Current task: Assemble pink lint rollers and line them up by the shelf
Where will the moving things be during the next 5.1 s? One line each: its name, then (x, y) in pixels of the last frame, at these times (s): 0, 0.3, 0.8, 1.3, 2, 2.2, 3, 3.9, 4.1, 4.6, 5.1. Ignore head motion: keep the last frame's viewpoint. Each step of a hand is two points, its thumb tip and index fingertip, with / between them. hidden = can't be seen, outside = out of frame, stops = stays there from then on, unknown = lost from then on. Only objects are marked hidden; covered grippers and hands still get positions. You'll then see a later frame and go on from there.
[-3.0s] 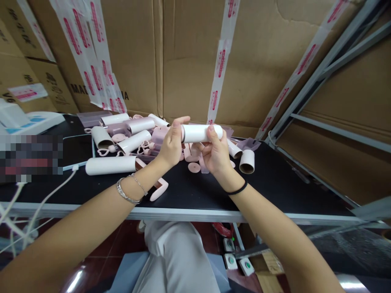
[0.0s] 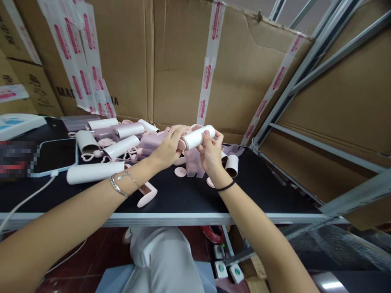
white lint roll: (198, 137) (199, 139) (201, 139) (193, 138) (186, 144) (186, 144) (183, 144) (176, 119) (186, 123) (160, 115) (148, 113)
pink roller frame: (191, 131) (197, 126) (198, 125) (182, 129) (177, 146) (177, 146) (174, 145) (169, 127) (180, 133) (172, 119) (159, 114)
long white lint roll: (95, 173) (101, 163) (89, 176) stops
left hand: (182, 147)/(191, 129) (188, 149)/(196, 129) (191, 153)/(195, 128) (187, 140)/(184, 117) (180, 136)/(183, 131) (180, 134)/(183, 130) (163, 118)/(176, 121) (181, 127)/(181, 126) (182, 127)/(182, 126) (167, 120)/(165, 123) (154, 113)/(157, 119)
right hand: (208, 130)/(212, 132) (206, 131)/(207, 131) (200, 134)/(210, 125) (185, 149)/(195, 121) (182, 156)/(183, 127) (181, 155)/(182, 126) (181, 157)/(185, 128) (186, 143)/(185, 138) (198, 132)/(194, 136) (173, 156)/(169, 145) (178, 160)/(173, 148)

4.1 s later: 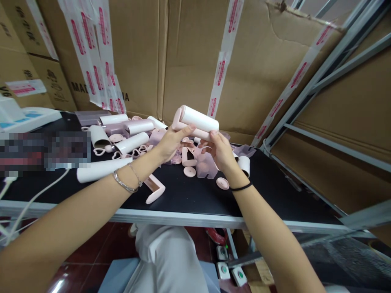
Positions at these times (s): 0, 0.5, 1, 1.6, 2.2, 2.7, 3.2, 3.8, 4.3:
white lint roll: (199, 120) (171, 112) (159, 108) (176, 126) (177, 128) (180, 130) (179, 129) (232, 124) (235, 120)
pink roller frame: (191, 130) (181, 115) (168, 110) (185, 126) (187, 129) (190, 131) (191, 131) (244, 126) (247, 122)
pink handle with heart loop: hidden (182, 148) (184, 145) (225, 133) (222, 136) (223, 137) (226, 136) (258, 135) (262, 133)
translucent purple roller cover: (206, 166) (206, 166) (206, 166) (206, 166) (206, 166) (206, 166) (206, 166) (206, 166) (197, 123)
left hand: (196, 123)/(194, 123) (179, 116)/(176, 119) (165, 109)/(167, 115) (187, 120)/(184, 125) (188, 120)/(187, 128) (192, 123)/(188, 126) (194, 123)/(189, 127) (202, 165)/(220, 155) (201, 129)/(189, 105)
right hand: (211, 130)/(205, 134) (184, 153)/(180, 143) (188, 158)/(182, 146) (216, 129)/(217, 133) (213, 131)/(211, 135) (211, 132)/(212, 136) (212, 132)/(213, 136) (256, 126)/(247, 133) (261, 123)/(249, 129)

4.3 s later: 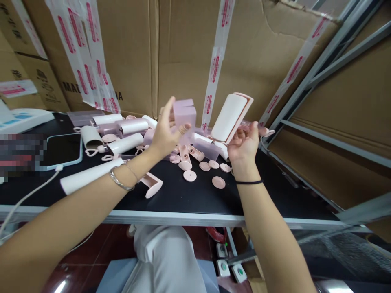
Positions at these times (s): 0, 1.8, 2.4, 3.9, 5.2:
white lint roll: (229, 117) (250, 143) (246, 142) hidden hidden
pink roller frame: (241, 119) (249, 138) (245, 137) (250, 140) (250, 140)
translucent purple roller cover: (185, 120) (246, 147) (245, 146) hidden (245, 145)
white lint roll: (222, 151) (222, 151) (222, 151) (227, 137) (198, 133)
left hand: (192, 127)/(181, 103) (168, 123)/(162, 108) (164, 127)/(164, 120) (173, 138)/(176, 135) (178, 123)/(183, 119)
right hand: (254, 119)/(243, 126) (256, 139)/(258, 137) (253, 139)/(251, 140) (225, 143)/(231, 134) (201, 131)/(213, 129)

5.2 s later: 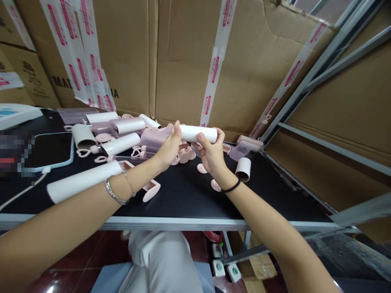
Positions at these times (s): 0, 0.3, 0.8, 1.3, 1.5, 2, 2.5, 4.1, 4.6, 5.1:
white lint roll: (198, 134) (184, 130) (177, 127) (177, 126) (186, 134) (190, 133) (197, 135) (213, 141) (206, 128) (194, 135)
round pink end cap: (202, 168) (202, 168) (202, 168) (206, 144) (209, 132) (207, 130) hidden hidden hidden hidden
pink roller frame: (186, 154) (186, 154) (186, 154) (186, 154) (186, 154) (186, 154) (186, 154) (209, 127) (195, 125) (183, 146)
left hand: (177, 124)/(182, 120) (178, 120)/(174, 114) (169, 118)/(166, 120) (171, 119)/(167, 121) (180, 126)/(176, 127) (185, 130)/(180, 129) (198, 153)/(190, 146) (199, 157)/(197, 156) (199, 155)/(195, 145) (182, 130)/(185, 120)
right hand: (201, 133)/(213, 131) (185, 150)/(190, 140) (203, 161)/(200, 160) (203, 147)/(201, 151) (211, 128)/(204, 128) (210, 131)/(201, 118) (196, 136)/(206, 122) (216, 128)/(220, 130) (198, 137)/(216, 117) (187, 148)/(194, 122)

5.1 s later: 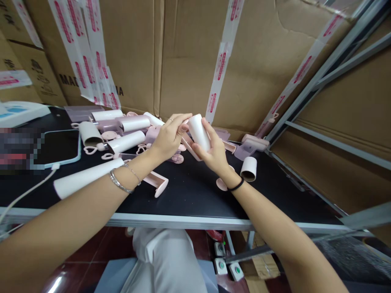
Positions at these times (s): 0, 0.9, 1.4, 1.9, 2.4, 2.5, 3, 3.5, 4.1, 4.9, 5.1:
white lint roll: (199, 133) (195, 147) (206, 142) (220, 133) (223, 132) (224, 132) (224, 133) (215, 138) (214, 135) (172, 111) (174, 113)
pink roller frame: (189, 144) (187, 158) (194, 135) (207, 126) (209, 124) (209, 124) (211, 125) (209, 129) (207, 129) (161, 112) (163, 113)
long pink roller frame: (156, 181) (156, 181) (156, 181) (156, 181) (156, 181) (156, 181) (156, 181) (156, 181) (156, 181) (169, 171) (178, 162)
long white lint roll: (87, 177) (87, 177) (87, 177) (87, 177) (111, 153) (116, 151) (121, 148) (79, 176) stops
left hand: (189, 127)/(191, 118) (188, 130)/(197, 120) (205, 136)/(197, 115) (207, 147)/(213, 139) (207, 144)/(212, 139) (208, 145)/(212, 140) (209, 140)/(210, 136) (210, 156)/(200, 125) (208, 153)/(199, 133) (181, 117)/(174, 116) (179, 114)/(174, 116)
right hand: (193, 146)/(200, 119) (189, 155)/(194, 122) (199, 139)/(208, 116) (217, 127)/(235, 107) (218, 124)/(236, 103) (218, 124)/(235, 103) (226, 125)/(244, 108) (223, 128)/(211, 126) (220, 126)/(224, 126) (176, 180)/(174, 167) (195, 167)/(189, 169)

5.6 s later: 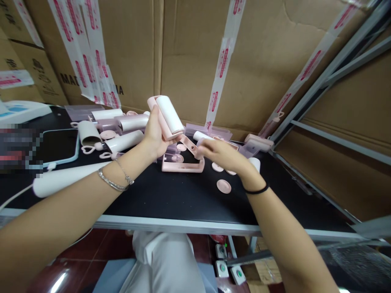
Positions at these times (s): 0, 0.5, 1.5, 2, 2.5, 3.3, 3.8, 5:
white lint roll: (169, 115) (175, 114) (172, 122) (159, 123) (175, 135) (173, 137) (174, 136) (202, 122)
pink roller frame: (159, 119) (163, 117) (161, 124) (169, 118) (186, 133) (187, 135) (187, 135) (214, 124)
pink handle with heart loop: hidden hidden (176, 162) (199, 141) (219, 129) (222, 134) (222, 135) (243, 132)
left hand: (161, 104)/(170, 112) (158, 107)/(173, 107) (151, 105)/(173, 111) (163, 101)/(166, 112) (187, 118)/(181, 120) (191, 123)/(178, 115) (192, 125)/(178, 114) (170, 149)/(175, 130)
right hand: (197, 149)/(200, 156) (197, 146)/(191, 145) (187, 164)/(183, 159) (200, 149)/(198, 143) (217, 122)/(216, 129) (219, 126)/(216, 134) (219, 127)/(216, 136) (242, 117)/(238, 129)

